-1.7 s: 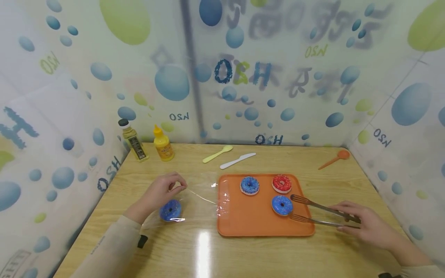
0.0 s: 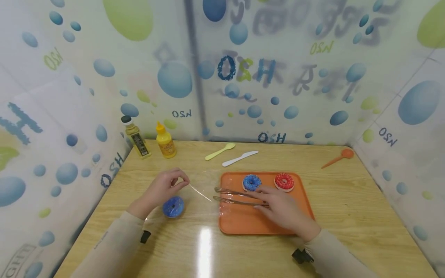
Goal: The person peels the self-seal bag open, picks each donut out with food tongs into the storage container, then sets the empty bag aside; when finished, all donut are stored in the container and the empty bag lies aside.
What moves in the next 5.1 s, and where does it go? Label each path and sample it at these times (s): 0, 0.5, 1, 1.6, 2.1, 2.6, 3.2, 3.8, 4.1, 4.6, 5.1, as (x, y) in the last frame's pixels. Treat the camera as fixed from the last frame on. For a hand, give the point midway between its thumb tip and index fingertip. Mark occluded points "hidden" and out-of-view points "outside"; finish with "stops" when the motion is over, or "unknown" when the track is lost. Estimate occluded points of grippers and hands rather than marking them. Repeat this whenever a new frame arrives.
brown food tongs: (241, 198) (222, 199) (209, 200) (203, 202) (206, 201) (225, 198) (249, 200) (273, 206) (281, 208) (284, 212) (294, 208)
blue sprinkled donut: (173, 207) (173, 207) (173, 207) (173, 207) (177, 204) (195, 200) (220, 197) (239, 202) (247, 202) (250, 206) (249, 206)
left hand: (184, 183) (184, 184) (185, 184) (186, 184) (185, 185) (183, 186) (182, 185) (179, 185) (178, 186) (176, 187) (174, 191)
right hand: (246, 201) (228, 201) (216, 201) (209, 201) (213, 201) (231, 200) (256, 202) (278, 210) (286, 212) (288, 216) (298, 211)

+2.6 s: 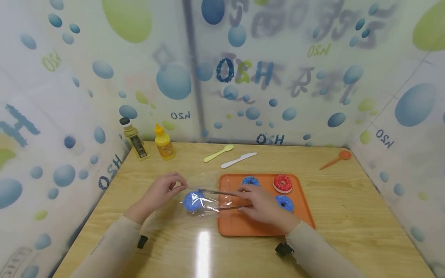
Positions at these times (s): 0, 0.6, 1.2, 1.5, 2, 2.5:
brown food tongs: (224, 200) (248, 201) (272, 208) (280, 210) (283, 213) (292, 209)
blue sprinkled donut: (194, 202) (218, 198) (238, 204) (245, 204) (249, 208) (248, 208)
left hand: (182, 187) (181, 186) (177, 187) (177, 188) (175, 189) (172, 192)
right hand: (230, 202) (255, 204) (277, 212) (285, 214) (287, 218) (296, 212)

